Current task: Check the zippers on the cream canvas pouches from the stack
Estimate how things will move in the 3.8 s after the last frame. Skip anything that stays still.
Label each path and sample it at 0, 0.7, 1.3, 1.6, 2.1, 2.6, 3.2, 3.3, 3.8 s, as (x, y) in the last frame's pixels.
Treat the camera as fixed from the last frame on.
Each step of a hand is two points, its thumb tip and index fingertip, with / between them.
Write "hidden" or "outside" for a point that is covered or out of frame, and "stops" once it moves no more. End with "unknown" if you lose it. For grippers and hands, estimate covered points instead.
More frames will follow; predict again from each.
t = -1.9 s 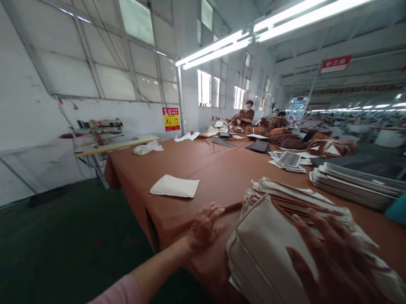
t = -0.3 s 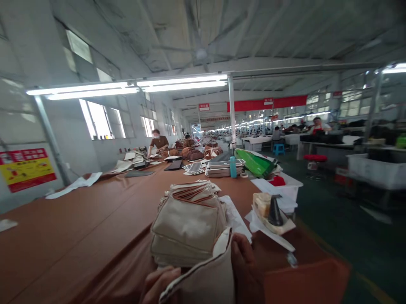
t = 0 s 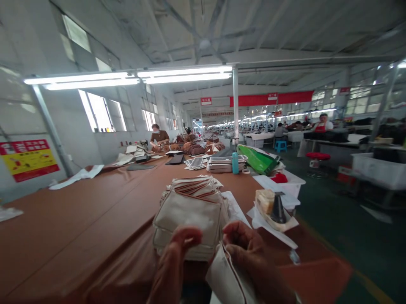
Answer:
cream canvas pouch with brown zipper: (225, 279) (208, 246) (207, 235) (212, 236) (217, 243) (212, 241) (219, 245) (220, 247) (219, 241)
right hand: (226, 247)/(225, 235) (218, 233)/(216, 239) (214, 219)/(220, 230) (215, 219)/(220, 230) (218, 229)/(220, 235) (222, 230)/(216, 231) (221, 224)/(228, 239) (221, 229)/(228, 241) (226, 229)/(230, 239)

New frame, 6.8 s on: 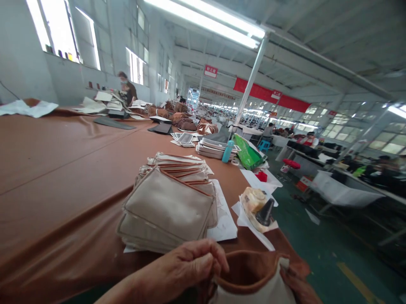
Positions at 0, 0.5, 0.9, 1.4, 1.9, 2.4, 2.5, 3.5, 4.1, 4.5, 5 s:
cream canvas pouch with brown zipper: (252, 283) (242, 237) (230, 165) (230, 174) stops
cream canvas pouch with brown zipper: (168, 205) (168, 205) (167, 210) (164, 209) (204, 266) (212, 270) (216, 278) (224, 300) (220, 302) outside outside
left hand: (218, 263)/(222, 278) (173, 213)/(183, 208) (189, 194)/(192, 187) (201, 195)/(201, 198) (225, 259)/(219, 258) (226, 240)/(220, 253) (226, 247)/(221, 260) (224, 259)/(227, 268) (230, 255)/(228, 267) (240, 257)/(226, 271) (243, 259)/(231, 272)
right hand: (277, 268)/(267, 259) (279, 202)/(273, 199) (240, 166)/(241, 167) (228, 191)/(225, 188) (236, 255)/(215, 237) (239, 251)/(234, 252) (238, 250)/(234, 257) (229, 258)/(237, 267) (238, 259)/(233, 263) (245, 271)/(236, 267) (248, 257)/(253, 280)

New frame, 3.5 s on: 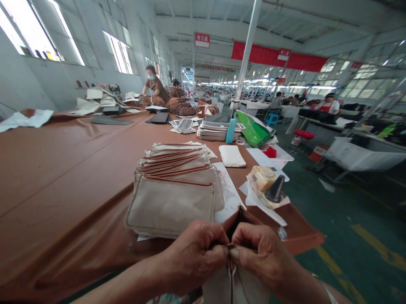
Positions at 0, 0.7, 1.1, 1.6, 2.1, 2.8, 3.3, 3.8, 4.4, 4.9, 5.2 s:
cream canvas pouch with brown zipper: (233, 279) (229, 277) (230, 288) (240, 284) (244, 277) (235, 275) (229, 278) (230, 274) (242, 285) (260, 295) outside
left hand: (223, 253)/(226, 263) (228, 251)/(228, 262) (239, 255)/(226, 266) (241, 260)/(229, 271) (238, 251)/(224, 262) (243, 256)/(234, 265) (241, 254)/(243, 261) (242, 254)/(236, 262) (241, 246)/(229, 270) (244, 285)/(220, 275) (267, 300)/(234, 291)
right hand: (228, 253)/(238, 260) (240, 251)/(233, 257) (247, 266)/(236, 263) (249, 254)/(257, 275) (252, 237)/(253, 266) (257, 233)/(250, 240) (257, 257)/(246, 253) (272, 266)/(262, 273) (253, 265)/(257, 279) (266, 262)/(272, 273) (293, 281)/(268, 269)

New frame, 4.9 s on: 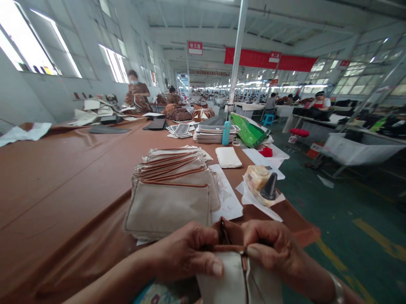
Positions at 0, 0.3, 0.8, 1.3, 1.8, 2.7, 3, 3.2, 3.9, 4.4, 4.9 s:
cream canvas pouch with brown zipper: (240, 279) outside outside outside (210, 284) (210, 264) (213, 265) (210, 263) (210, 263) (210, 266) (216, 274)
left hand: (224, 270)/(206, 266) (243, 281)/(216, 276) (204, 296)/(205, 290) (204, 301)/(208, 267) (218, 276)/(220, 260) (221, 250)/(219, 247) (221, 257)/(219, 256) (217, 256)/(220, 254) (216, 255)/(218, 252) (221, 249)/(222, 251) (228, 260)/(226, 263)
right hand: (247, 251)/(254, 261) (262, 261)/(248, 256) (253, 277)/(250, 264) (227, 266)/(226, 270) (226, 251)/(220, 256) (229, 240)/(223, 244) (229, 236)/(230, 242) (231, 232)/(224, 234) (227, 241)/(220, 243) (229, 246)/(220, 242) (230, 257)/(222, 259)

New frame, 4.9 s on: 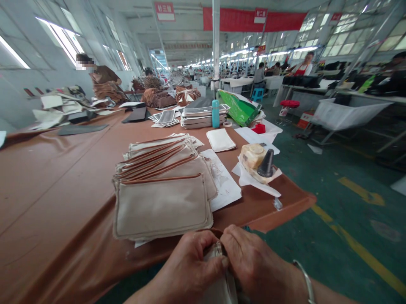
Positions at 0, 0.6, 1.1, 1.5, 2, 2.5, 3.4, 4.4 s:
cream canvas pouch with brown zipper: (218, 279) (220, 280) (220, 279) (223, 279) (224, 282) (220, 283) (225, 290) (234, 289)
left hand: (229, 263)/(227, 264) (228, 259)/(216, 259) (223, 257)/(219, 257) (231, 254)/(222, 254) (220, 250)/(220, 261) (213, 240)/(217, 256) (224, 258)/(219, 270) (235, 256)/(224, 266)
right hand: (231, 253)/(222, 257) (228, 244)/(232, 251) (222, 251)/(227, 253) (227, 247)/(230, 252) (222, 254)/(227, 249) (223, 250)/(221, 257) (227, 247)/(238, 265) (234, 251)/(246, 259)

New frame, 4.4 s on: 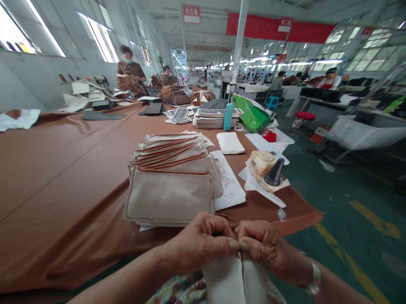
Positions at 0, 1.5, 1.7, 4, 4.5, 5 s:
cream canvas pouch with brown zipper: (236, 279) (229, 144) stops
cream canvas pouch with brown zipper: (169, 197) (164, 196) (165, 198) hidden outside (216, 269)
left hand: (242, 247)/(230, 255) (199, 177)/(197, 177) (197, 183)/(197, 185) unknown
right hand: (241, 243)/(250, 254) (231, 155)/(230, 156) (222, 160)/(216, 161) (164, 220)/(161, 197) (214, 286)/(213, 282) (224, 235)/(218, 247)

